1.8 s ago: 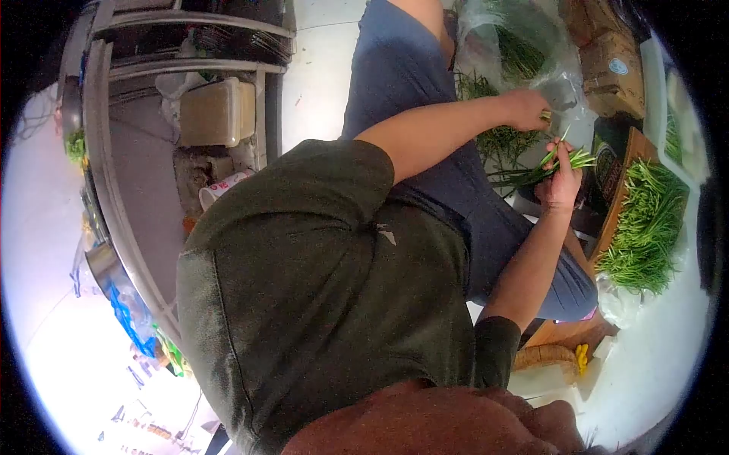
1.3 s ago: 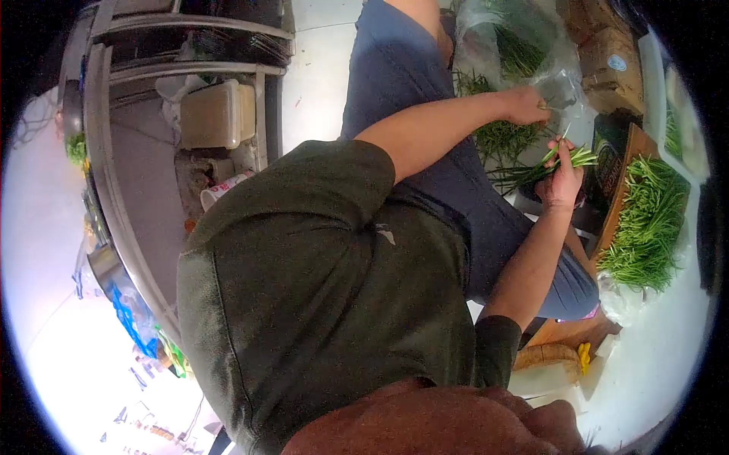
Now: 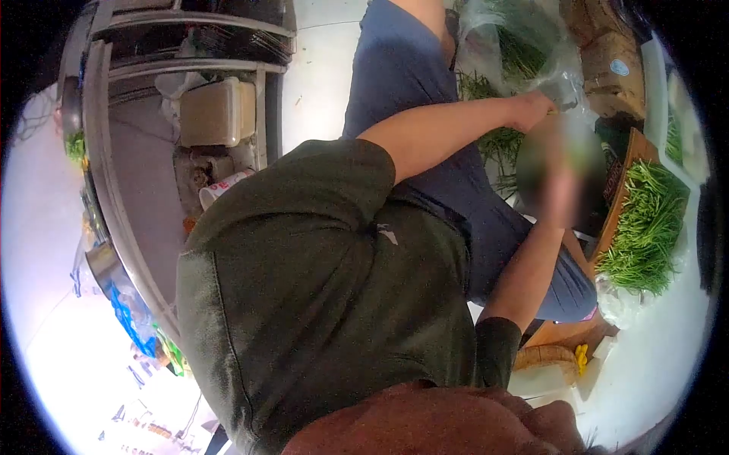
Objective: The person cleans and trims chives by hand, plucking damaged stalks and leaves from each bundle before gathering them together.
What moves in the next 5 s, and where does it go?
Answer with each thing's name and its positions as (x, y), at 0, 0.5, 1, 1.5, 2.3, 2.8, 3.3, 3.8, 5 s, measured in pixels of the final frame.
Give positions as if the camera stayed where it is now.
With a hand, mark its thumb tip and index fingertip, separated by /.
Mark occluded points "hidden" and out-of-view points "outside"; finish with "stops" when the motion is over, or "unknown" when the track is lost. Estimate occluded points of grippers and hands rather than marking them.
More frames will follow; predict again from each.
small bunch of chives: (541, 116) (541, 112) (542, 117) (542, 121) (544, 127) (540, 116) (536, 102) (540, 117) (543, 120)
left hand: (556, 136)/(554, 125) (556, 124)/(548, 118) (554, 130)/(548, 123) (561, 137)/(554, 133) (557, 143)/(552, 137) (556, 137)/(548, 124) (552, 113)/(541, 106) (556, 136)/(552, 124) (562, 138)/(555, 133)

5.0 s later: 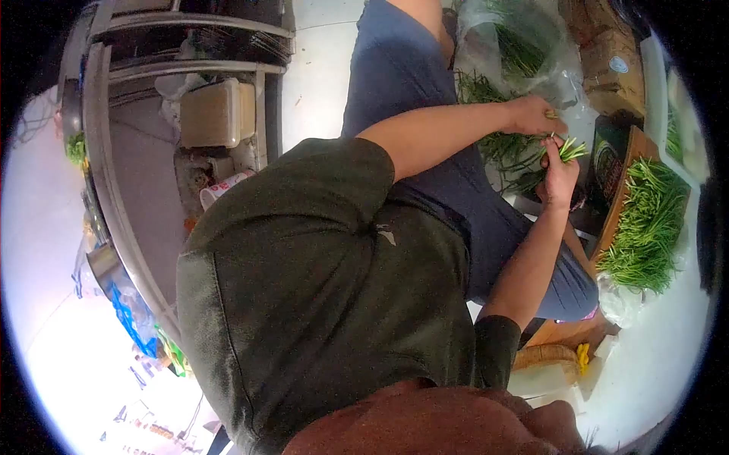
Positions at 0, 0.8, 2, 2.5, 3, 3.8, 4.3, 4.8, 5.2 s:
small bunch of chives: (542, 118) (540, 116) (539, 97) (541, 115) stops
left hand: (562, 136)/(555, 131) (558, 134)/(550, 131) (555, 113)/(544, 103) (549, 138)/(549, 123) (553, 136)/(548, 125) (560, 130)/(549, 131) (559, 139)/(554, 134) (559, 135)/(551, 124) (553, 131)/(548, 121)

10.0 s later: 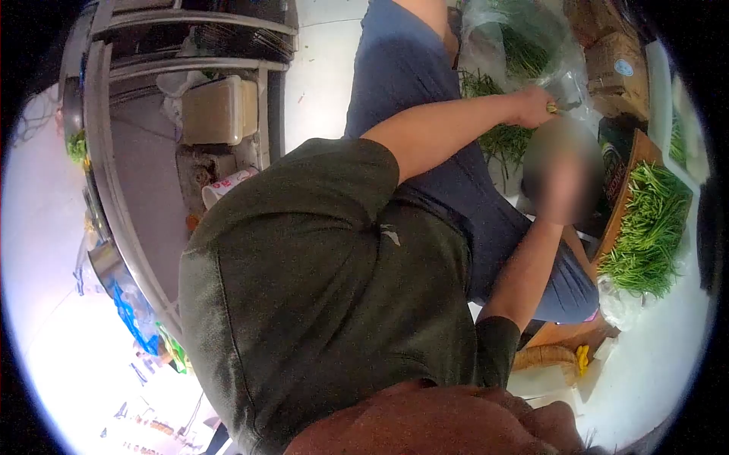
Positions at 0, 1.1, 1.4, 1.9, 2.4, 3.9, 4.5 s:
left hand: (559, 126)/(551, 117) (562, 132)/(557, 119) (563, 123)/(560, 119) (565, 123)/(557, 118) (569, 134)/(564, 127) (554, 131)/(551, 120) (552, 135)/(557, 125)

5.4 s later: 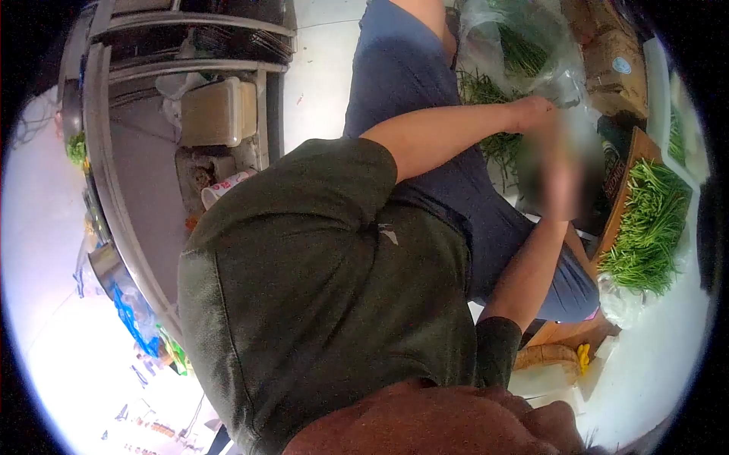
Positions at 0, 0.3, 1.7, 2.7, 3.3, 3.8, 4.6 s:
small bunch of chives: (544, 118) (544, 119) (543, 111) (540, 108) (537, 107) (544, 117) (546, 103)
left hand: (562, 132)/(559, 130) (555, 138)/(555, 130) (559, 127)/(546, 113) (550, 117)/(543, 109) (550, 118)/(540, 110) (542, 135)/(542, 119) (562, 114)/(553, 111)
right hand: (555, 139)/(555, 139) (551, 139)/(547, 149) (551, 150)/(559, 134) (556, 146)/(563, 129) (562, 144)/(564, 130) (560, 129)/(548, 137) (579, 142)/(574, 136)

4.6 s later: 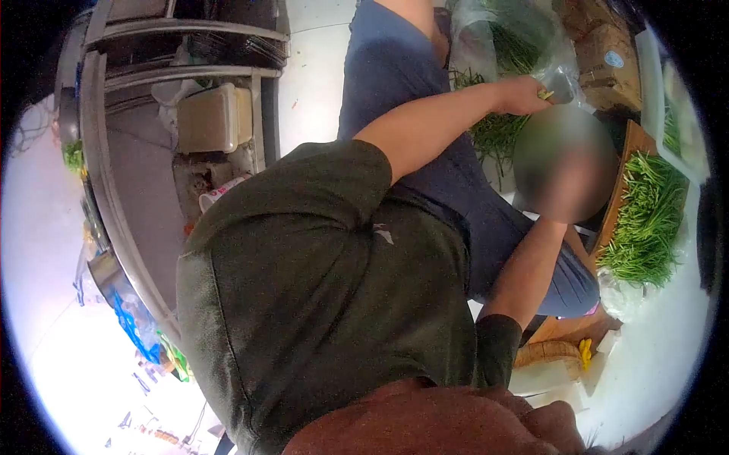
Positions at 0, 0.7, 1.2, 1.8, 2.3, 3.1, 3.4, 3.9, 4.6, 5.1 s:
small bunch of chives: (539, 99) (536, 109) (537, 111) (538, 112) (529, 87) (541, 111) (536, 94) (542, 114) (536, 97) (530, 88)
left hand: (555, 110)/(546, 107) (555, 125)/(553, 120) (550, 125)/(551, 125) (545, 131)/(545, 122) (548, 99)/(533, 88) (552, 128)/(550, 116) (557, 105)/(547, 95) (553, 130)/(550, 120) (554, 106)/(544, 103) (550, 95)/(538, 95)
right hand: (573, 136)/(567, 131) (561, 130)/(553, 130) (558, 137)/(552, 123) (559, 136)/(553, 120) (559, 146)/(561, 132) (552, 136)/(550, 127) (552, 147)/(560, 130) (549, 143)/(556, 131) (554, 139)/(553, 137) (553, 138)/(548, 143)

